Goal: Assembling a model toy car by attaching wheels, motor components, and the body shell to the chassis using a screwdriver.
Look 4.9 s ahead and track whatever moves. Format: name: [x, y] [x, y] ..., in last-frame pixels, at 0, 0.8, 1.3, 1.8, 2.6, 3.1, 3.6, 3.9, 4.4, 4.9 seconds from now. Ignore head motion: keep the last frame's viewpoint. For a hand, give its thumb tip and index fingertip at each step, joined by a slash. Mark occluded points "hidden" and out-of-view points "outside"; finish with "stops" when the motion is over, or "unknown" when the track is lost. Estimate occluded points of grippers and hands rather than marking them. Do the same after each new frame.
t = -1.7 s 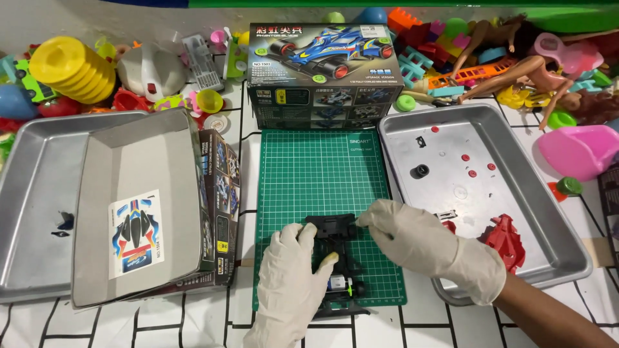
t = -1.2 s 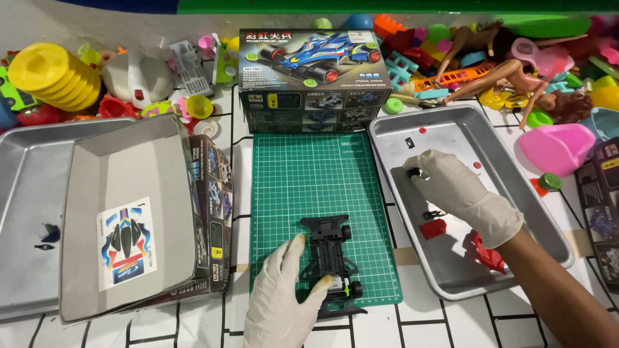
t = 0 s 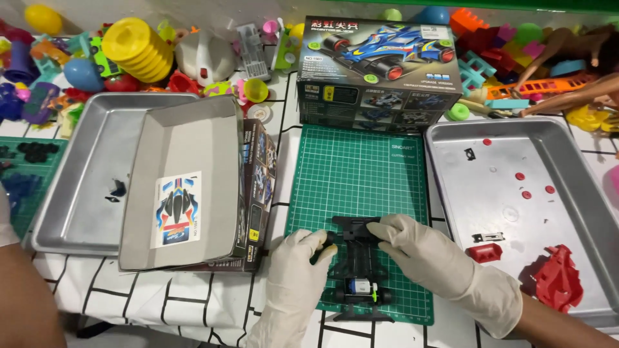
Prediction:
black toy car chassis: [358, 266] [346, 277] [347, 277] [349, 278] [348, 280] [350, 252] stops
left hand: [332, 249]/[326, 234] [330, 250]/[324, 242] [330, 250]/[323, 237] [329, 255]/[324, 238] [338, 265]/[328, 250] [356, 293]/[305, 222] [338, 276]/[309, 229] [340, 280]/[314, 227] [341, 279]/[315, 223] [340, 277]/[313, 222]
right hand: [384, 244]/[384, 230] [376, 256]/[367, 238] [387, 269]/[379, 245] [378, 256]/[376, 256] [382, 281]/[334, 223] [376, 275]/[359, 206] [372, 277]/[354, 203] [372, 266]/[356, 208] [371, 255]/[358, 208] [369, 256]/[358, 208]

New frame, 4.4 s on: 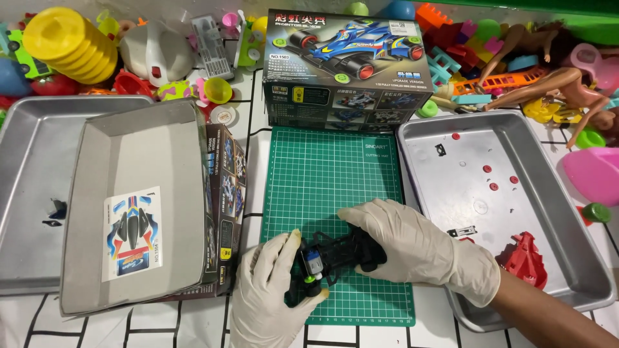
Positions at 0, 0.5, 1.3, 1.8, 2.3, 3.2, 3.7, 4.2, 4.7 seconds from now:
black toy car chassis: [334, 259] [332, 259] [332, 260] [326, 252] [333, 260] [335, 264] [347, 267] [334, 273] [342, 271]
black wheel: hidden hidden hidden hidden [306, 238] [308, 282] [327, 296] stops
black and silver battery clip: [462, 232] [462, 232] [462, 232] [462, 232] [462, 232] [462, 232] [457, 211] [338, 255] [341, 262]
left hand: [326, 290]/[295, 234] [324, 287]/[293, 232] [318, 283]/[294, 239] [328, 284]/[287, 235] [345, 314]/[309, 255] [328, 289]/[292, 254] [337, 309]/[300, 249] [334, 307]/[305, 245] [336, 304]/[308, 247]
right hand: [356, 262]/[341, 215] [354, 263]/[340, 215] [349, 267]/[341, 217] [357, 287]/[338, 194] [357, 233]/[344, 212] [480, 184]/[472, 173] [463, 217]/[453, 209] [332, 262]/[357, 269] [352, 276]/[333, 261]

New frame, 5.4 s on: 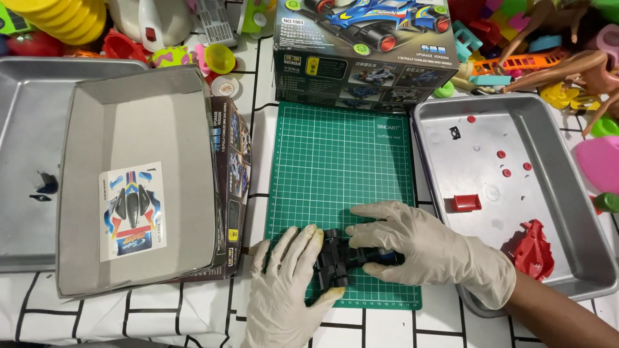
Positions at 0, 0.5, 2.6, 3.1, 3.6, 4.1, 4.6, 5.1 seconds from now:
black toy car chassis: [353, 257] [354, 256] hidden [353, 248] [346, 275] [348, 271] [365, 258] [371, 255]
black wheel: [339, 282] [341, 281] hidden [334, 275] [344, 285] [343, 287] [347, 286] [355, 288]
red car body shell: [532, 250] [532, 250] [532, 228] [517, 228] [349, 254] [358, 261] [368, 252] [369, 252]
right hand: [367, 267]/[352, 240] [368, 267]/[360, 249] [520, 240]/[545, 210] [511, 248]/[510, 229] [368, 270]/[343, 252] [374, 267]/[346, 263] [399, 259]/[415, 229] [393, 256]/[417, 220]

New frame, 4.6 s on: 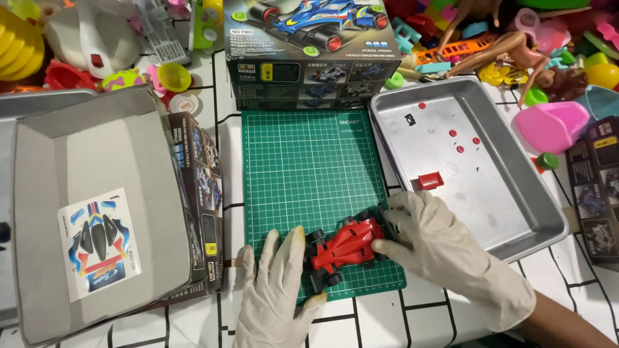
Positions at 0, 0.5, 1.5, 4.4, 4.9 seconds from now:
black toy car chassis: [346, 249] [353, 246] [358, 241] [341, 229] [341, 229]
red car body shell: [348, 244] [349, 243] [351, 239] [392, 291] [348, 258]
red rear spoiler: [430, 181] [430, 181] [434, 179] [388, 296] [388, 245]
left hand: [324, 295]/[298, 233] [333, 295]/[294, 228] [355, 257]/[320, 213] [402, 312]/[368, 242] [341, 285]/[325, 236]
right hand: [377, 245]/[388, 214] [370, 242]/[388, 204] [440, 182]/[425, 165] [379, 301]/[378, 262] [386, 263]/[388, 209]

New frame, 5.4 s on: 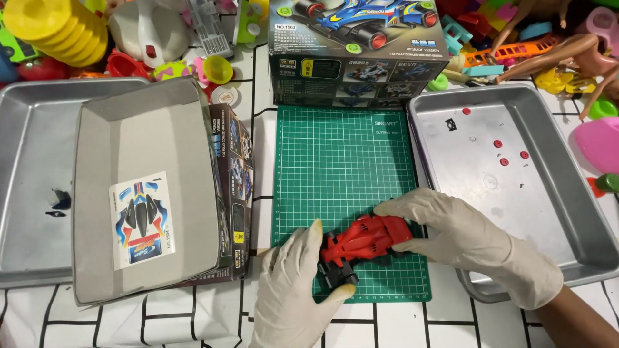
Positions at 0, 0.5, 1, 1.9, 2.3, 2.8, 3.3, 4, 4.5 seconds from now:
black toy car chassis: [364, 247] [365, 250] [361, 251] [356, 272] [359, 261] [353, 258] [361, 259] [383, 277] [383, 279]
red car body shell: [360, 241] [361, 247] [358, 247] [351, 291] [355, 279] [367, 280] [365, 273] [385, 293] [385, 296]
red rear spoiler: [397, 230] [392, 233] [390, 230] [371, 298] [371, 280] [374, 264] [385, 275] [405, 308] [405, 311]
left hand: [355, 287]/[315, 220] [351, 280]/[333, 236] [347, 275]/[328, 229] [380, 302]/[345, 256] [327, 264]/[333, 221] [361, 279]/[324, 221] [379, 295]/[346, 240] [401, 300]/[359, 257] [389, 302]/[368, 264]
right hand: [395, 250]/[381, 211] [397, 258]/[385, 201] [384, 241]/[408, 216] [386, 307]/[403, 280] [390, 281]/[402, 285] [379, 264]/[380, 252] [397, 276]/[404, 248] [400, 293]/[419, 268] [404, 296]/[421, 272]

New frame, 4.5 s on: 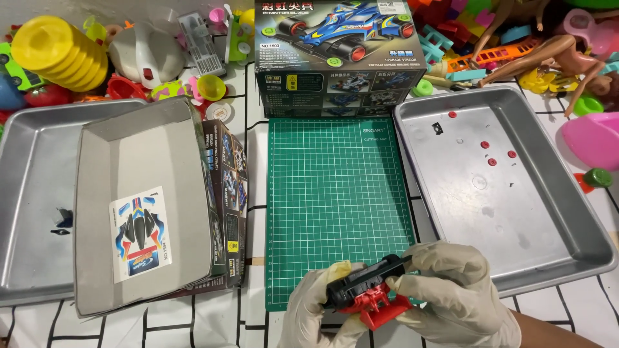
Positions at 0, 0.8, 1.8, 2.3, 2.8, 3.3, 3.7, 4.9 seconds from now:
black toy car chassis: [363, 281] [347, 272] [345, 270] [349, 267] [352, 270] [357, 273] [355, 268] [352, 252]
red car body shell: [368, 298] [350, 289] [345, 285] [357, 281] [365, 287] [367, 293] [363, 285] [351, 269]
red rear spoiler: [387, 312] [367, 300] [364, 294] [372, 292] [373, 297] [373, 303] [379, 291] [373, 262]
small black body latch: [437, 128] [437, 128] [440, 129] [404, 201] [375, 266] [372, 277] hidden hidden
left hand: [371, 303]/[350, 267] [350, 299]/[332, 258] [346, 291]/[320, 258] [352, 296]/[329, 258] [359, 286]/[328, 256] [368, 301]/[336, 258] [356, 289]/[348, 256] [337, 259]/[332, 232]
right hand: [387, 297]/[401, 273] [378, 305]/[386, 269] [445, 135]/[437, 124] [424, 210]/[411, 203] [386, 266]/[370, 257] [382, 276]/[364, 273] [417, 260]/[395, 260] [419, 236]/[397, 211]

